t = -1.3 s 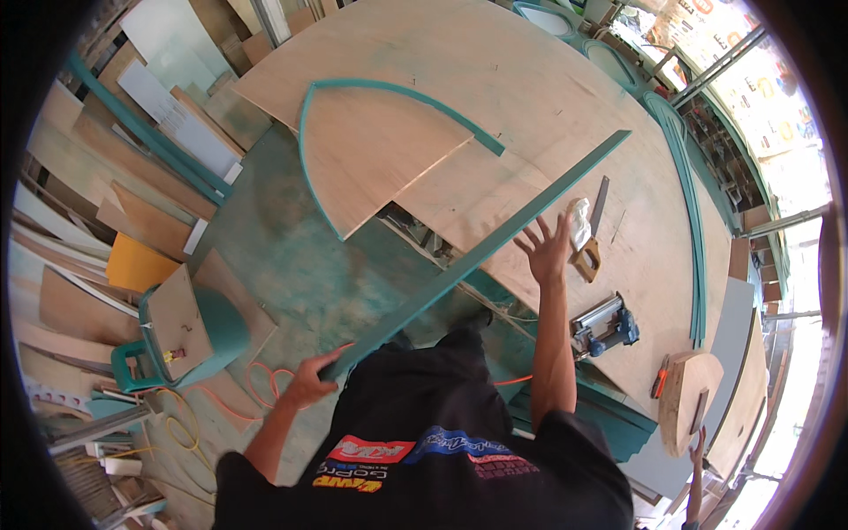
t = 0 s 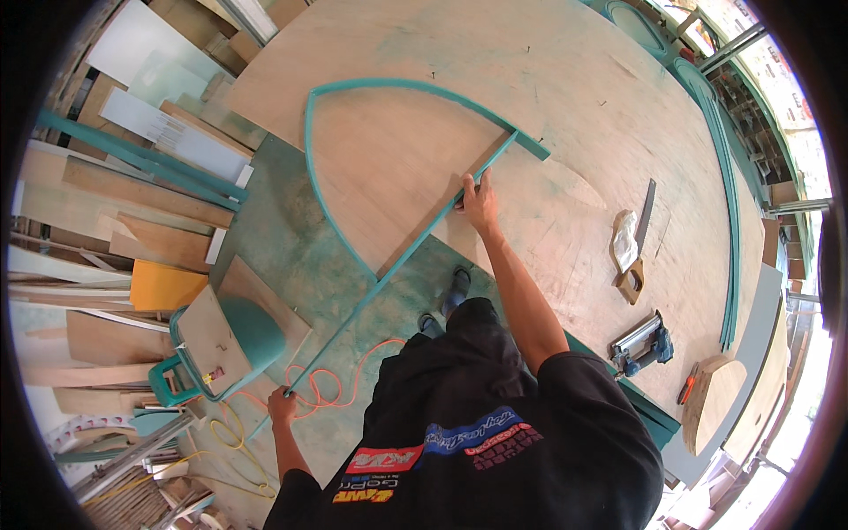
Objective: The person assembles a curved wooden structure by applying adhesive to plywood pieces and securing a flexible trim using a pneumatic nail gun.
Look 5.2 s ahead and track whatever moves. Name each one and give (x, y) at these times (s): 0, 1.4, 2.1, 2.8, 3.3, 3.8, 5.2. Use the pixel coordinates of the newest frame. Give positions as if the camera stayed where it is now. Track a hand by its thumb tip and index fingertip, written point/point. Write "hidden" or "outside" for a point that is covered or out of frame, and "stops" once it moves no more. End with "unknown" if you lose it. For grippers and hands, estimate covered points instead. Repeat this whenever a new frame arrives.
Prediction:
long teal trim strip: (395, 272) (483, 176) (469, 197) (462, 238) (480, 229) (492, 125) (556, 95)
white plastic glue bag: (624, 241) (624, 241) (624, 241) (624, 241) (624, 241) (624, 241) (630, 223)
left hand: (294, 394)/(289, 389) (448, 221)/(450, 195) (449, 225)/(453, 208) (435, 271)/(429, 236) (450, 260)/(453, 229) (523, 242)/(524, 214) (312, 203)/(325, 209)
right hand: (464, 176)/(488, 169) (464, 174)/(493, 171) (504, 167)/(500, 185) (566, 190)/(550, 198) (556, 198)/(537, 204) (642, 172)/(629, 165) (620, 222)/(639, 230)

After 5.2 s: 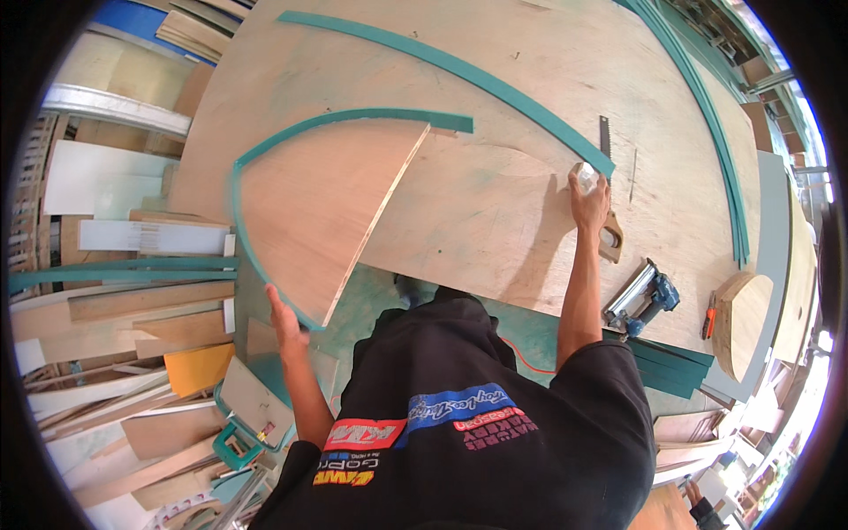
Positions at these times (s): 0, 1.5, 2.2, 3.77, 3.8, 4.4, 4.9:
white plastic glue bag: (586, 178) (437, 170) (420, 202) (355, 339) (355, 340) (393, 285) (488, 221)
left hand: (267, 286)/(285, 280) (258, 276)/(278, 268) (260, 275)/(283, 265) (266, 256)/(293, 247) (266, 257)/(293, 247) (262, 260)/(286, 247) (263, 258)/(287, 244)
right hand: (576, 179)/(601, 178) (443, 119)/(437, 133) (422, 152)/(411, 161) (340, 290)/(337, 304) (339, 290)/(336, 304) (397, 223)/(383, 238) (442, 209)/(452, 175)

